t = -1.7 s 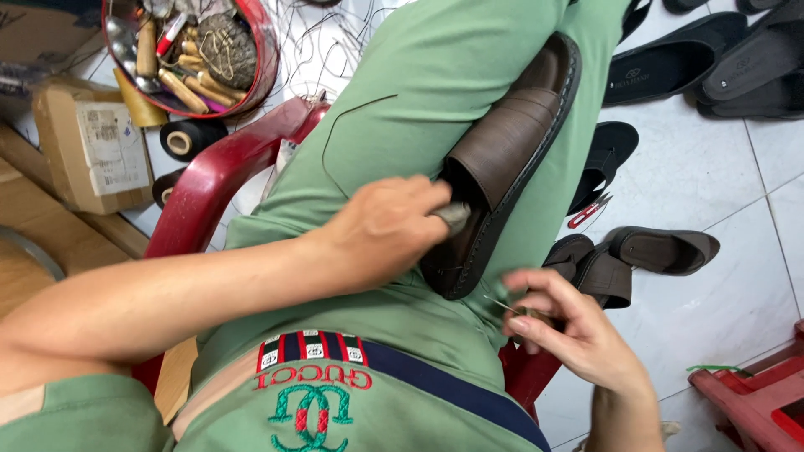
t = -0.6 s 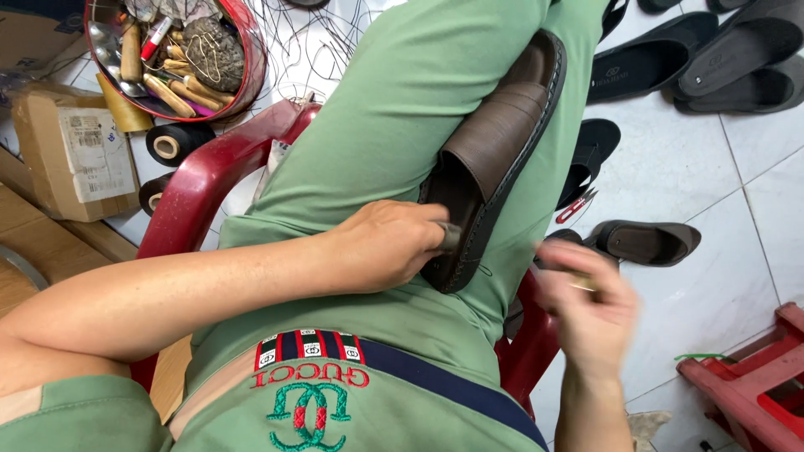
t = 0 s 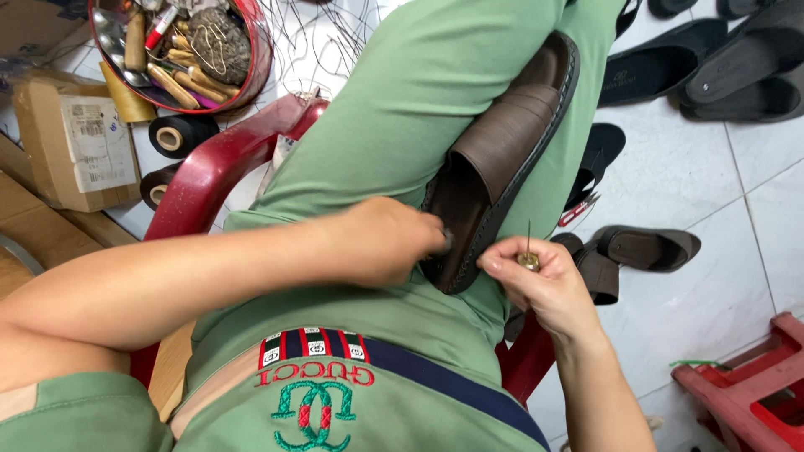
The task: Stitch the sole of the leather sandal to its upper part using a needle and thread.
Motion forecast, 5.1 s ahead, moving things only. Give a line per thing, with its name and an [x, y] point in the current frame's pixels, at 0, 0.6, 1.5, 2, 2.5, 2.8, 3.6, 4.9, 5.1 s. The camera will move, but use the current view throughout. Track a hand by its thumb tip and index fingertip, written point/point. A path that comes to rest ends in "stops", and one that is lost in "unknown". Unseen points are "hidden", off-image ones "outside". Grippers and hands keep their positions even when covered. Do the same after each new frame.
wooden-handled stitching awl: [529, 260] [505, 266] [503, 268] [517, 272] [552, 294] [540, 267] [502, 264] [497, 261] [525, 262]
black stitching thread: [475, 261] [439, 217] [372, 134] [486, 262] [500, 266] [503, 241] hidden hidden [492, 249]
right hand: [489, 262]/[486, 261] [510, 288]/[489, 252] [493, 277]/[497, 254] [525, 294]/[498, 248] [516, 312]/[512, 262] [492, 267]/[492, 244] [507, 288]/[490, 247] [492, 274]/[494, 233] [533, 282]/[509, 239]

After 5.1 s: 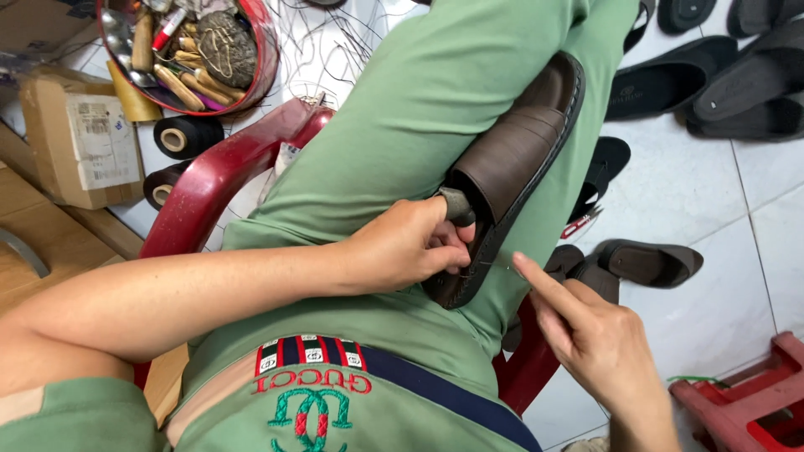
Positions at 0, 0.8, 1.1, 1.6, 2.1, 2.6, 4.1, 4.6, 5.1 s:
wooden-handled stitching awl: [525, 279] [507, 272] [505, 268] [508, 271] [503, 268] hidden [507, 277] [508, 281] [502, 284]
black stitching thread: [492, 264] [446, 214] [354, 144] [361, 164] hidden hidden [389, 165] [482, 267] [444, 197]
left hand: [463, 257]/[463, 243] [438, 152]/[419, 82] [457, 277]/[526, 147] [437, 246]/[439, 235] [461, 261]/[461, 242] [505, 284]/[532, 245] [424, 269]/[408, 275] [459, 272]/[464, 259] [487, 285]/[512, 254]
right hand: [533, 299]/[510, 256] [517, 293]/[496, 256] [518, 289]/[497, 250] [494, 280]/[503, 255] [523, 288]/[504, 246] [618, 310]/[580, 313] [494, 286]/[499, 255] [523, 304]/[502, 260] [561, 334]/[539, 333]

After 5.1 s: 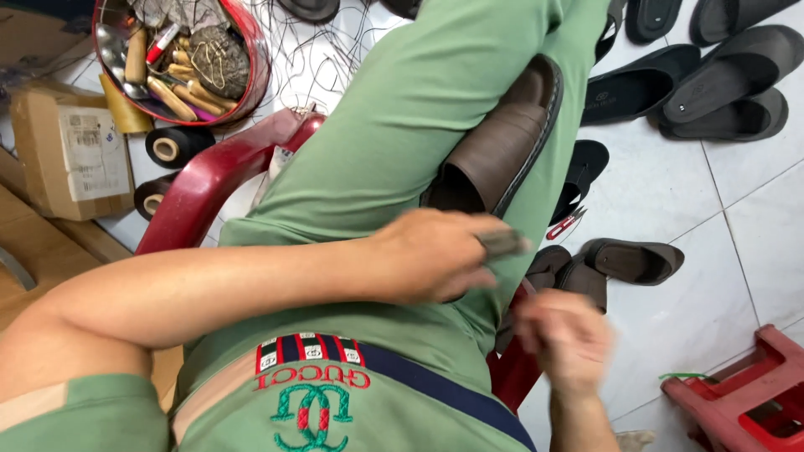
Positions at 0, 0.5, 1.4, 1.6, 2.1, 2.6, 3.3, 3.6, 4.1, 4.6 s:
wooden-handled stitching awl: [499, 270] [493, 272] [499, 277] [489, 272] [505, 337] [490, 280] [487, 275] [498, 277] [498, 277] [511, 287]
black stitching thread: [443, 185] [399, 103] [454, 252] [464, 254] [488, 280] hidden hidden hidden [450, 258] [476, 271]
left hand: [484, 271]/[508, 241] [453, 277]/[516, 165] [452, 251]/[451, 244] [453, 270]/[455, 251] [463, 260]/[460, 241] [448, 278]/[434, 242] [448, 290]/[451, 243] [435, 279]/[425, 272] [450, 261]/[440, 254] [447, 264]/[451, 262]
right hand: [557, 315]/[535, 316] [503, 291]/[483, 257] [485, 283]/[491, 251] [491, 286]/[485, 252] [521, 302]/[506, 308] [500, 298]/[482, 266] [479, 284]/[477, 270] [484, 286]/[485, 261] [487, 281]/[486, 271] [520, 305]/[497, 265]

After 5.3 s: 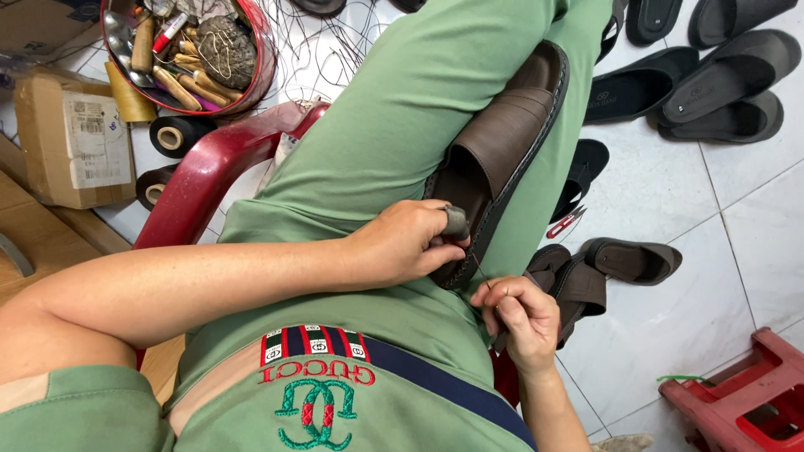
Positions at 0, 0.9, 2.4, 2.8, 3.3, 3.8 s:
wooden-handled stitching awl: [501, 336] hidden [496, 271] [500, 278] [485, 282] [670, 324]
black stitching thread: [484, 276] hidden hidden [459, 252] [506, 269] [550, 284]
left hand: [459, 252]/[454, 246] [473, 287]/[474, 267] [437, 263]/[426, 246] [456, 260]/[454, 248] [463, 259]/[459, 257] [460, 248]/[451, 240]
right hand: [501, 296]/[488, 305] [581, 359]/[558, 352] [484, 279]/[482, 253] [484, 283]/[490, 256] [479, 287]/[473, 263] [703, 319]/[671, 297]

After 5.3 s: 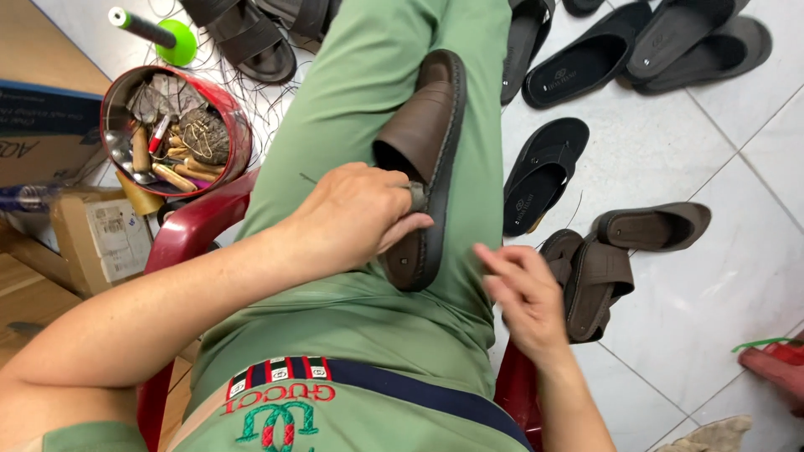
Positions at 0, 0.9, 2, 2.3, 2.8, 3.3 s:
brown leather sandal: [425, 166] [420, 167] [421, 176] [420, 174] [436, 178] [425, 155]
red thread snips: hidden [441, 249] [448, 234] [458, 221] [472, 202] [445, 221]
left hand: [428, 224]/[387, 222] [390, 211]/[370, 220] [379, 237]/[360, 249] [391, 230]/[382, 244] [220, 118]/[172, 95] [161, 128]/[141, 124]
right hand: [496, 277]/[487, 246] [431, 254]/[433, 240] [434, 242]/[431, 236] [449, 234]/[452, 238] [408, 211]/[465, 143] [387, 228]/[432, 163]

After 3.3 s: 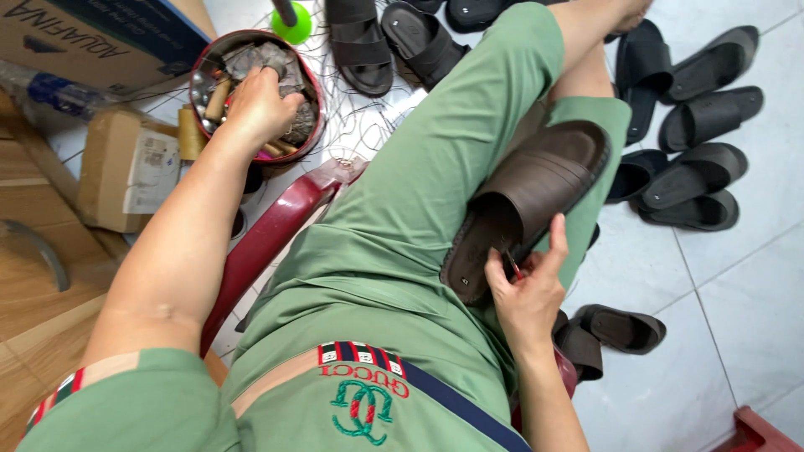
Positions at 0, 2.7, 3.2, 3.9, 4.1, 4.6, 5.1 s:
wooden-handled stitching awl: [538, 291] [538, 291] [538, 291] [538, 291] [555, 282] [541, 205] [630, 224]
red thread snips: [514, 266] [379, 110] [427, 240] [585, 287] stops
loose length of black thread: hidden [540, 216] [540, 216] [540, 216] [540, 216] [529, 210] [618, 202]
left hand: [299, 96]/[274, 84] [454, 179]/[458, 177] [524, 293]/[518, 285] [499, 172]/[496, 167] [488, 166]/[487, 163] [482, 159]/[481, 157] [525, 166]/[528, 165]

